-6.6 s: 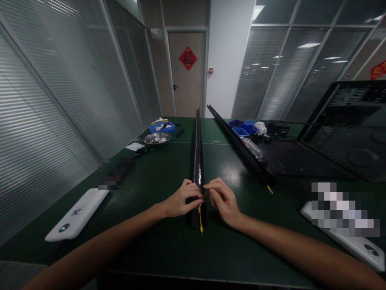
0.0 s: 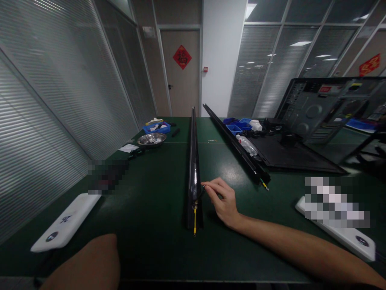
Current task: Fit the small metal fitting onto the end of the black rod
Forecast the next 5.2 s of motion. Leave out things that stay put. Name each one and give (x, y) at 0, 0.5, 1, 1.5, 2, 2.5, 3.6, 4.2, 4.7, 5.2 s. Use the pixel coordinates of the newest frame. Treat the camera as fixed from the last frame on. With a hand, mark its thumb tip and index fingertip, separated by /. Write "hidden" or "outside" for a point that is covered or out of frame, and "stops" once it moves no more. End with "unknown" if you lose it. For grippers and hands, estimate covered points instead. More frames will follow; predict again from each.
right hand: (207, 188)/(201, 184) (205, 193)/(197, 192) (208, 188)/(202, 188) stops

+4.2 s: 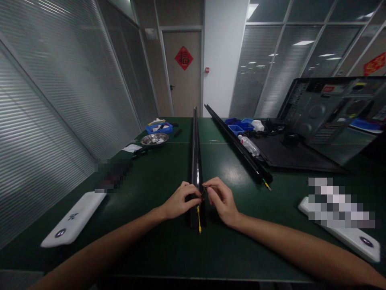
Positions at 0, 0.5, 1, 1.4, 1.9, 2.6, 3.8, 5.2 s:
right hand: (209, 189)/(203, 188) (209, 189)/(202, 187) (208, 190)/(202, 186) (206, 191)/(202, 186) (204, 193)/(203, 188) (204, 195)/(204, 190) (203, 194)/(203, 189) (207, 190)/(202, 190)

